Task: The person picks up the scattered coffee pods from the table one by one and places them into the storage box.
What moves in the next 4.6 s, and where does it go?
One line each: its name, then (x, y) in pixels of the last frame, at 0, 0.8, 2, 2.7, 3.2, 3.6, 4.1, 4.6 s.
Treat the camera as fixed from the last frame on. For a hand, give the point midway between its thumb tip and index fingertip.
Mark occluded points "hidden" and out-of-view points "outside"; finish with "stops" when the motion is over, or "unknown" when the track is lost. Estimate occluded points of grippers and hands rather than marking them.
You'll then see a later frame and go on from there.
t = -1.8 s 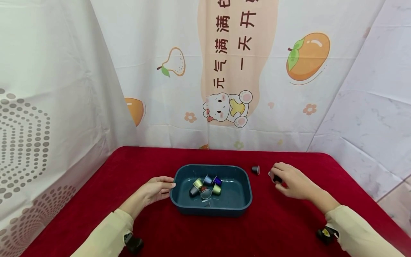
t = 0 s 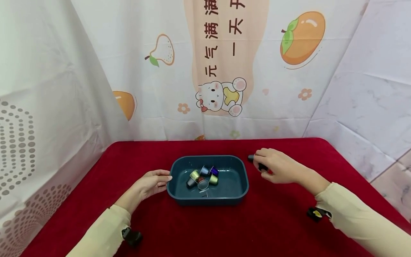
black coffee pod: (263, 166) (257, 164) (229, 161) (214, 162) (207, 166) (205, 177) stops
right hand: (260, 173) (254, 171) (225, 168) (210, 169) (204, 173) (203, 174) (216, 171) (231, 167)

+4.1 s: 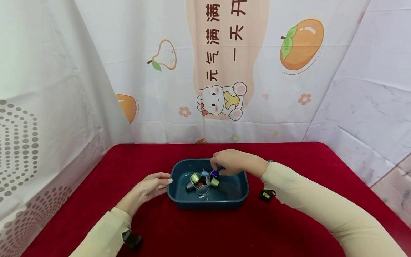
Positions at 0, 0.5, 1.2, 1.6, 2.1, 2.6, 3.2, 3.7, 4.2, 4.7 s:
right hand: (217, 174) (232, 170) (244, 166) (251, 165) (261, 166) (265, 166) (269, 167) stops

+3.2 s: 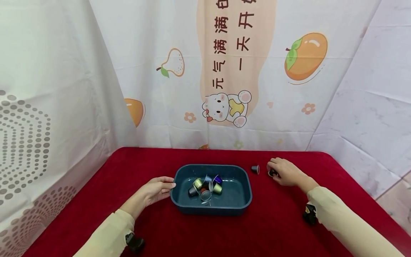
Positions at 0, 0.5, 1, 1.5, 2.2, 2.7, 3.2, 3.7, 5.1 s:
black coffee pod with silver rim: (273, 173) (273, 172) (272, 172) (273, 170) (270, 171) (268, 166) (264, 163) (257, 166) (245, 176)
right hand: (272, 174) (272, 175) (272, 175) (272, 173) (267, 174) (266, 169) (263, 167) (255, 170) (245, 184)

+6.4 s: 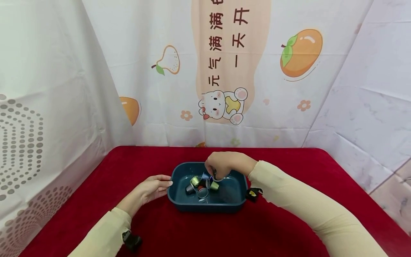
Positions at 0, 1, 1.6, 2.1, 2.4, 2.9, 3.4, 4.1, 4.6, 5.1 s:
black coffee pod with silver rim: (215, 173) (237, 191) stops
right hand: (214, 178) (221, 177) (236, 171) (243, 162) (247, 163) (248, 168) (248, 170) (250, 169) (250, 170) (251, 173)

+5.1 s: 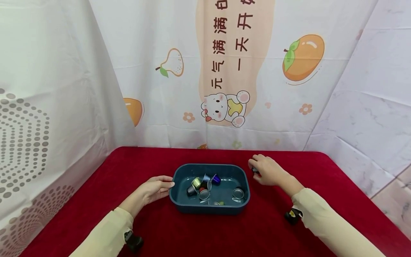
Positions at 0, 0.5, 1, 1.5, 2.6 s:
dark gray coffee pod: (254, 169) (255, 171) (256, 172) (253, 171) (230, 168)
right hand: (252, 175) (253, 177) (254, 178) (249, 177) (226, 176)

